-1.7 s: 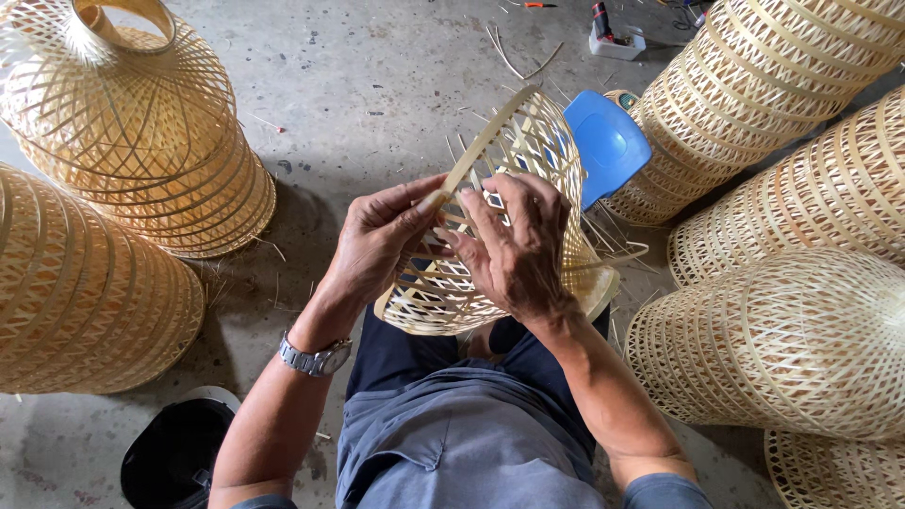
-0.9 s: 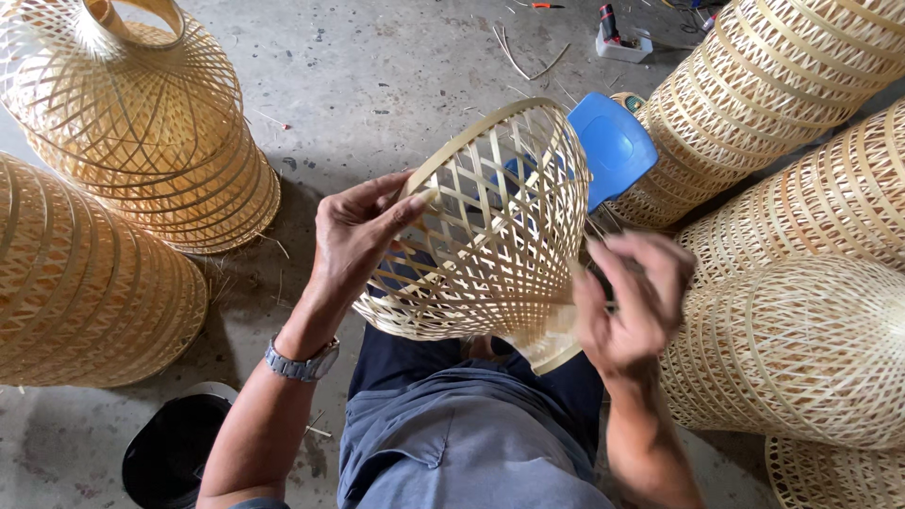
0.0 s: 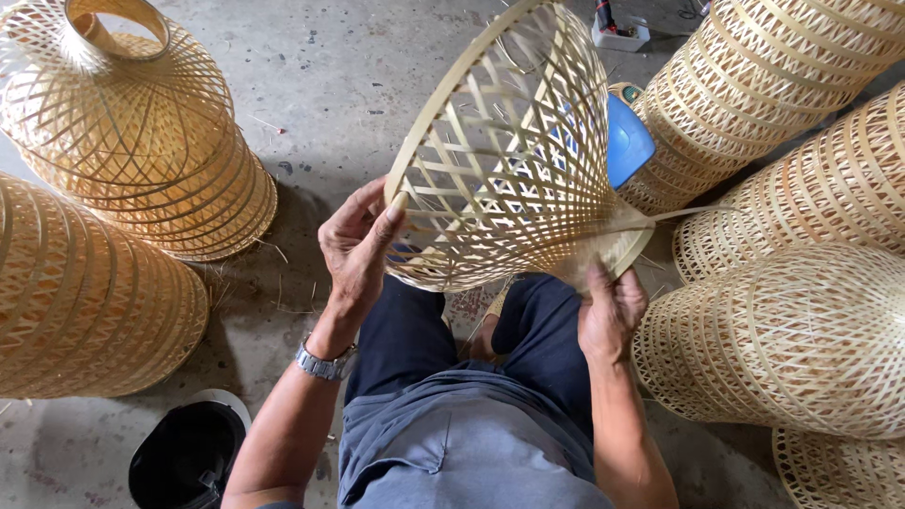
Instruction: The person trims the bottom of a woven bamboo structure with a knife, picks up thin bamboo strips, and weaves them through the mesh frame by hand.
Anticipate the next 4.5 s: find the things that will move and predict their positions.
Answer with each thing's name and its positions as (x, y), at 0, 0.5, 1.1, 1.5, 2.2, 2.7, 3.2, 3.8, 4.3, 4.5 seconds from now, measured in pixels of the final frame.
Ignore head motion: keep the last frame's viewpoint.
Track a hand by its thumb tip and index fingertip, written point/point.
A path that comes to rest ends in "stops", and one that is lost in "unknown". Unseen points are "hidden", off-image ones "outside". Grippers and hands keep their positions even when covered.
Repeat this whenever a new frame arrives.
unfinished woven bamboo lampshade: (516, 170) (518, 165) (540, 155) (550, 154) (546, 162) (548, 165) (562, 171) (544, 173) (503, 240) (486, 258)
left hand: (403, 207)/(396, 172) (454, 189)/(393, 119) (439, 175)/(436, 148) (447, 168)/(445, 145) (436, 155)/(445, 139) (426, 175)/(440, 160) (440, 169)/(455, 163) (474, 141)/(483, 127) (492, 167)/(504, 157) (491, 177)/(501, 172)
right hand: (593, 274)/(587, 277) (583, 263)/(585, 248) (619, 264)/(616, 258) (626, 261)/(629, 243) (627, 264)/(630, 249) (619, 274)/(617, 264) (628, 280)/(621, 305) (543, 289)/(544, 270) (512, 207)/(523, 201) (506, 209)/(521, 210)

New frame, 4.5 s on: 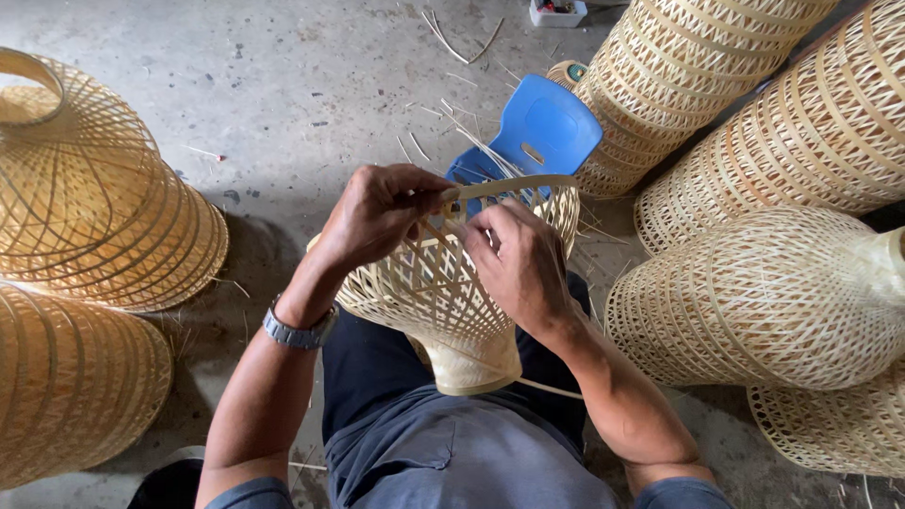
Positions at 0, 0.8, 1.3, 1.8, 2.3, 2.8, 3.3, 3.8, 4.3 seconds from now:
unfinished woven bamboo lampshade: (450, 280) (457, 303) (457, 304) (454, 301) stops
left hand: (442, 197)/(452, 190) (453, 227)/(467, 216) (452, 225)/(464, 218) (440, 235)/(456, 217) (437, 242)/(459, 214) (446, 246)/(459, 217) (446, 247)/(457, 218) (451, 248)/(458, 220) (461, 251)/(458, 219)
right hand: (461, 229)/(477, 227) (471, 258)/(487, 259) (481, 266)/(493, 273) (510, 242)/(511, 213) (476, 258)/(475, 231) (479, 258)/(474, 241) (478, 268)/(467, 249) (483, 270)/(472, 250) (487, 271)/(477, 255)

